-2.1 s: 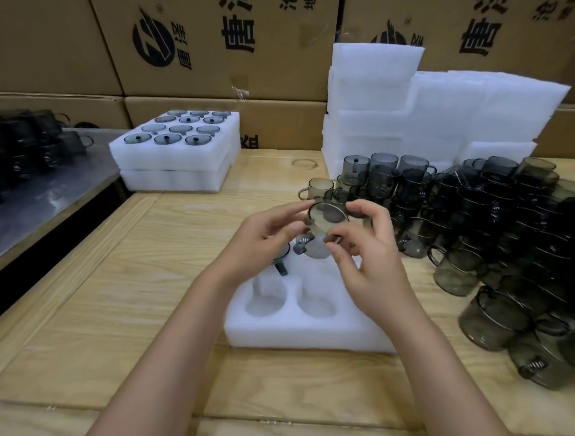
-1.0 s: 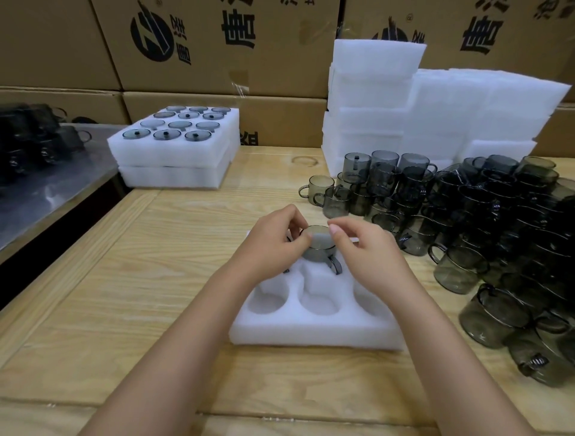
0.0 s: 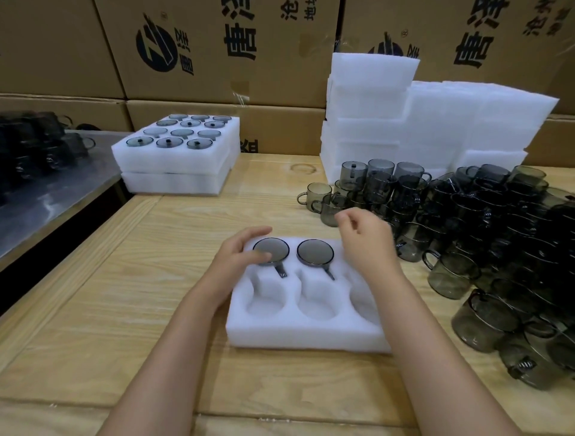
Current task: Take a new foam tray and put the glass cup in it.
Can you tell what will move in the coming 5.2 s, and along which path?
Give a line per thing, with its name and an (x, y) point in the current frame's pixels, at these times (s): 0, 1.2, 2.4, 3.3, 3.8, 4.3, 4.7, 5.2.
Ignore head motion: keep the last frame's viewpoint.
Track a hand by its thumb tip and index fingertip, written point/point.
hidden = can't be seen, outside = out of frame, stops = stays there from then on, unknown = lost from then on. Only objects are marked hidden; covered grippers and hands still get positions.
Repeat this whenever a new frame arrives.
white foam tray: (310, 292) (295, 294) (295, 294) (295, 294) (293, 291) (291, 260) stops
smoky glass cup: (270, 251) (270, 251) (270, 251) (270, 251) (258, 250) (256, 225) stops
smoky glass cup: (315, 253) (315, 253) hidden hidden (303, 252) (296, 228) stops
smoky glass cup: hidden (335, 216) (340, 243) (341, 250) (342, 254) (334, 231) stops
smoky glass cup: (413, 243) (413, 243) (413, 243) (413, 243) (413, 243) (403, 240) (369, 221) (316, 231)
left hand: (268, 258)/(274, 229) (273, 231)/(282, 204) (324, 247)/(338, 219) (349, 253)/(335, 219) (369, 294)/(347, 273) (354, 265)/(329, 260) (310, 242)/(307, 220) (321, 245)/(307, 227)
right hand: (344, 212)/(335, 220) (341, 225)/(343, 212) (347, 221)/(346, 221) (325, 243)/(319, 221) (361, 225)/(354, 231) (392, 245)/(397, 227) (376, 215)/(373, 205) (333, 227)/(321, 207)

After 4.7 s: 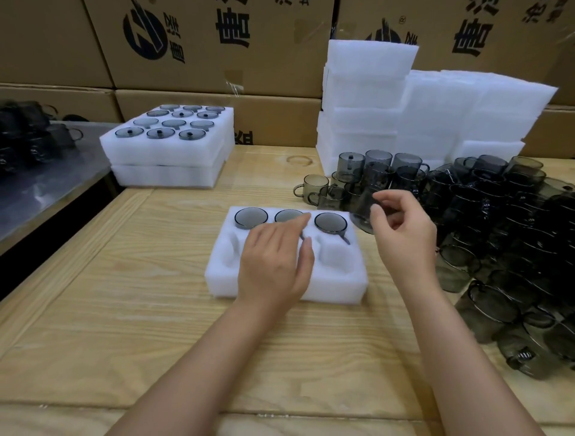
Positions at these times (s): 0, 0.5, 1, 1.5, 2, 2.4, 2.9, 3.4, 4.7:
white foam tray: (287, 254) (287, 254) (287, 254) (287, 254) (287, 254) (287, 254) (287, 254) (287, 252) (310, 259)
smoky glass cup: (251, 218) (251, 218) (251, 218) (251, 218) (251, 218) (251, 218) (251, 218) (250, 217) (264, 223)
smoky glass cup: (289, 218) (289, 218) (289, 218) (289, 218) (289, 218) (289, 218) (289, 218) (287, 220) (303, 225)
smoky glass cup: (331, 223) (331, 223) (331, 223) (331, 223) (331, 223) (331, 223) (331, 223) (329, 221) (344, 226)
smoky glass cup: (368, 212) (314, 223) (319, 237) (337, 247) (338, 248) (337, 250) (336, 252) (336, 254) (357, 260)
smoky glass cup: (454, 268) (454, 268) (454, 268) (454, 268) (454, 268) (454, 268) (454, 268) (454, 268) (408, 245)
left hand: (307, 235)/(304, 212) (319, 238)/(305, 219) (300, 220)/(308, 202) (298, 238)/(310, 217) (312, 213)/(316, 204) (345, 223)/(352, 217) (231, 197)/(234, 185) (225, 247)/(230, 211) (245, 244)/(253, 221)
right hand: (375, 206)/(372, 196) (331, 219)/(318, 199) (318, 242)/(321, 194) (318, 250)/(326, 220) (339, 204)/(326, 205) (303, 252)/(298, 212) (298, 232)/(299, 209) (363, 222)/(370, 206) (405, 253)/(403, 215)

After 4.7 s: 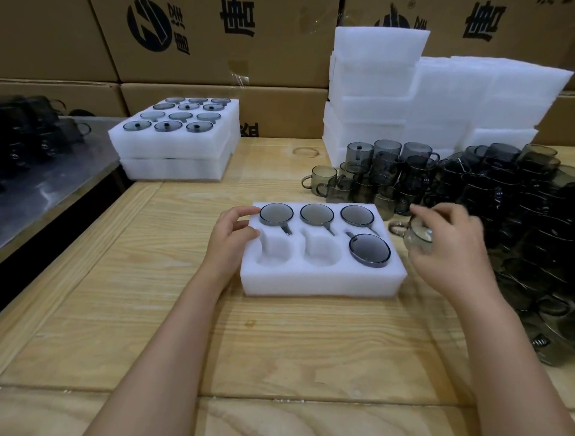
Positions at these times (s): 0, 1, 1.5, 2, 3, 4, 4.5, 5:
smoky glass cup: (420, 234) (333, 241) (336, 250) (335, 248) stops
smoky glass cup: hidden hidden hidden hidden (540, 227) (378, 193) (297, 223) (284, 238)
left hand: (256, 235)/(263, 212) (266, 234)/(275, 212) (344, 173)/(352, 171) (345, 211)/(346, 204) (270, 231)/(266, 208) (272, 227)/(268, 208) (273, 210)/(285, 213) (269, 220)/(277, 209)
right hand: (416, 243)/(415, 204) (309, 247)/(327, 216) (313, 212)/(311, 190) (303, 239)/(300, 202) (504, 234)/(545, 223) (383, 205)/(378, 195) (294, 227)/(289, 216) (259, 254)/(278, 204)

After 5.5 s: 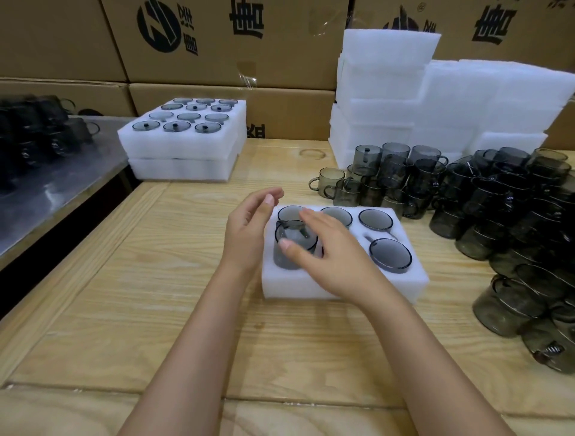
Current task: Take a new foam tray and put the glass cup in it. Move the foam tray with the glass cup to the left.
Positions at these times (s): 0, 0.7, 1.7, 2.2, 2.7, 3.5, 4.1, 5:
white foam tray: (343, 253) (343, 253) (341, 252) (253, 222) (160, 193) (156, 190) stops
white foam tray: (390, 49) (390, 49) (390, 49) (390, 49) (390, 49) (390, 49) (390, 49) (384, 9)
smoky glass cup: (293, 215) hidden (296, 216) (219, 194) (141, 168) stops
smoky glass cup: (336, 217) (336, 217) (336, 217) (256, 192) (173, 170) stops
smoky glass cup: (376, 219) (376, 219) (376, 218) (292, 191) (205, 170) stops
smoky glass cup: (390, 254) (390, 254) (393, 255) (296, 217) (195, 191) (191, 187) stops
smoky glass cup: (349, 248) (349, 248) (345, 248) (254, 213) (158, 186) stops
smoky glass cup: (295, 245) hidden (294, 250) (212, 221) (120, 188) stops
left hand: (269, 198)/(282, 192) (315, 215)/(326, 212) (399, 271)/(371, 233) (301, 243)/(292, 219) (192, 209)/(185, 197) (173, 206)/(183, 187) (303, 239)/(293, 221) (305, 240)/(296, 231)
right hand: (279, 241)/(293, 206) (269, 240)/(259, 203) (379, 216)/(368, 215) (354, 232)/(352, 217) (338, 242)/(334, 229) (336, 246)/(333, 232) (345, 214)/(338, 197) (397, 44)/(397, 28)

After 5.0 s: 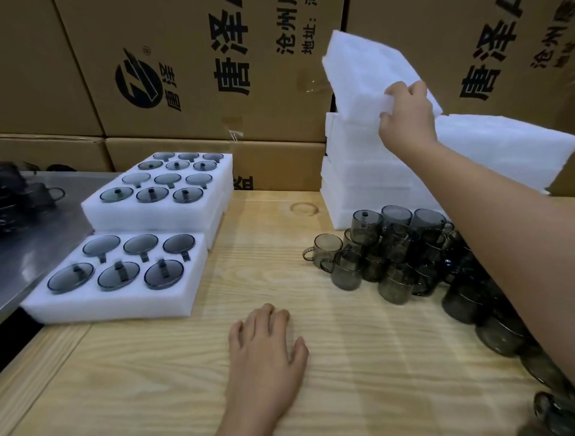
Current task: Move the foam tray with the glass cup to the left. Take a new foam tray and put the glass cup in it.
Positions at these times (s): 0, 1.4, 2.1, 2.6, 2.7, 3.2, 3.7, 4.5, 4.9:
white foam tray: (377, 79) (338, 381) (345, 386) (353, 392) (357, 398) (371, 427) stops
smoky glass cup: hidden hidden hidden outside (546, 355) (300, 340) (297, 342) (312, 337) (309, 336)
left hand: (302, 339)/(290, 319) (255, 363)/(265, 293) (262, 362)/(271, 295) (275, 354)/(281, 301) (280, 353)/(286, 304) (283, 333)/(282, 297) (257, 302)/(272, 300) (299, 324)/(299, 301) (283, 317)/(302, 299)
right hand: (393, 113)/(391, 96) (497, 357)/(472, 332) unknown

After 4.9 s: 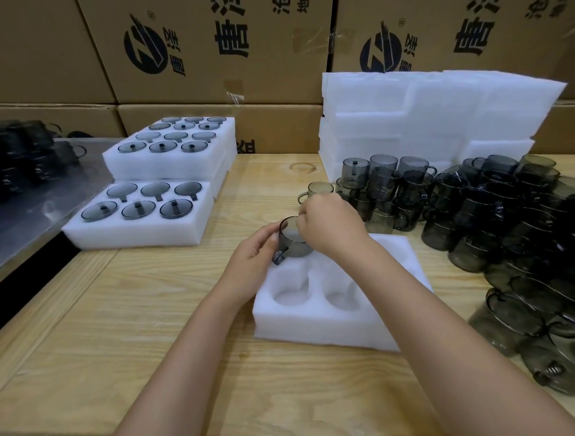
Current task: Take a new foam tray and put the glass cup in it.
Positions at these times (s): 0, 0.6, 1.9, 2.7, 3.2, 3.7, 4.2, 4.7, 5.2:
white foam tray: (341, 289) (341, 289) (345, 281) (353, 286) (353, 286) (353, 286) (353, 286) (353, 286) (340, 286)
smoky glass cup: (294, 238) hidden (300, 244) (310, 240) (310, 240) (310, 240) (310, 240) hidden hidden
smoky glass cup: (338, 208) (338, 208) (332, 212) (344, 222) (348, 232) (340, 238) (337, 240) (335, 242) (332, 244)
left hand: (276, 235)/(292, 220) (297, 213)/(305, 213) (289, 247)/(290, 222) (324, 222)/(328, 205) (334, 237)/(336, 211) (325, 239)/(333, 227) (358, 214)/(363, 214) (350, 228)/(339, 205) (328, 238)/(323, 220)
right hand: (311, 214)/(308, 220) (268, 252)/(269, 219) (340, 207)/(337, 216) (345, 213)/(353, 225) (349, 217)/(342, 218) (351, 229)/(339, 220) (317, 251)/(315, 220) (325, 230)/(324, 233) (466, 295)/(504, 298)

